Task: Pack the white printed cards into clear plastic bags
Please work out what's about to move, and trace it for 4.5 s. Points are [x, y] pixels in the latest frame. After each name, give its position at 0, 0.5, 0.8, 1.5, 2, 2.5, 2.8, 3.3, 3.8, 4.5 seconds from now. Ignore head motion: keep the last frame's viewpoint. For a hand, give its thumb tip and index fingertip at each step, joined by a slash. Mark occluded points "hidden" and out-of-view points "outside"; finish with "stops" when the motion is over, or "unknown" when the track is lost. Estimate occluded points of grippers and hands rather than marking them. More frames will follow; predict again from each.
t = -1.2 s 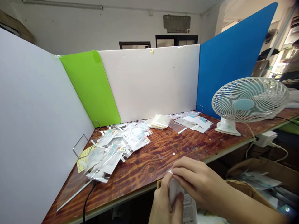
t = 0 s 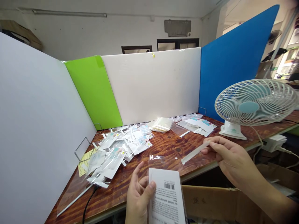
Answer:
white printed card in clear bag: [165, 198] [156, 192] [160, 194] [180, 203] [181, 208] [177, 203] [180, 206] [179, 217] [178, 223] [179, 213]
left hand: [155, 178]/[141, 163] [147, 172]/[139, 163] [151, 175]/[151, 172] [167, 178]/[178, 183] [168, 179]/[175, 186] [159, 176]/[166, 182] [159, 186]/[162, 182] [151, 198]/[153, 206] [150, 201]/[153, 208] [168, 187]/[156, 174]

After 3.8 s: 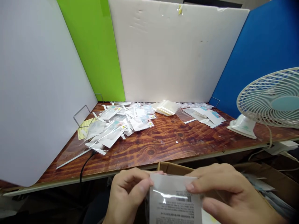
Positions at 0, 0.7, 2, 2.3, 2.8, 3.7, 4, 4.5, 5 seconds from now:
white printed card in clear bag: [174, 202] [174, 191] [161, 139] stops
white printed card in clear bag: [112, 135] [112, 135] [110, 134] [108, 132] [167, 160] [170, 181] [168, 184] [184, 190] [190, 194]
white adhesive backing strip: hidden hidden hidden hidden hidden [173, 139] [164, 143] [175, 160] [181, 163]
left hand: [150, 180]/[153, 187] [171, 170]/[157, 153] [101, 147]/[102, 133] [96, 143]/[102, 136] [145, 161]/[152, 149] [158, 153]/[160, 150] [156, 154]/[159, 152] [171, 171]/[177, 163] [182, 175]/[187, 163]
right hand: [201, 202]/[190, 191] [176, 171]/[174, 154] unknown

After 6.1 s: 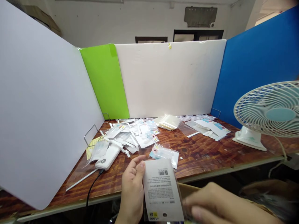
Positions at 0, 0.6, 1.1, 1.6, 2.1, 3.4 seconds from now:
white printed card in clear bag: [161, 190] [184, 201] [184, 206] [183, 202] [188, 195] [189, 200]
left hand: [146, 159]/[145, 157] [162, 171]/[163, 172] [160, 189]/[163, 204] [159, 192]/[163, 205] [143, 173]/[142, 173] [170, 192]/[181, 181]
right hand: [190, 203]/[182, 203] [190, 171]/[182, 170] [210, 201]/[203, 198] [218, 205]/[203, 199] [204, 182]/[201, 176] [205, 193]/[195, 200]

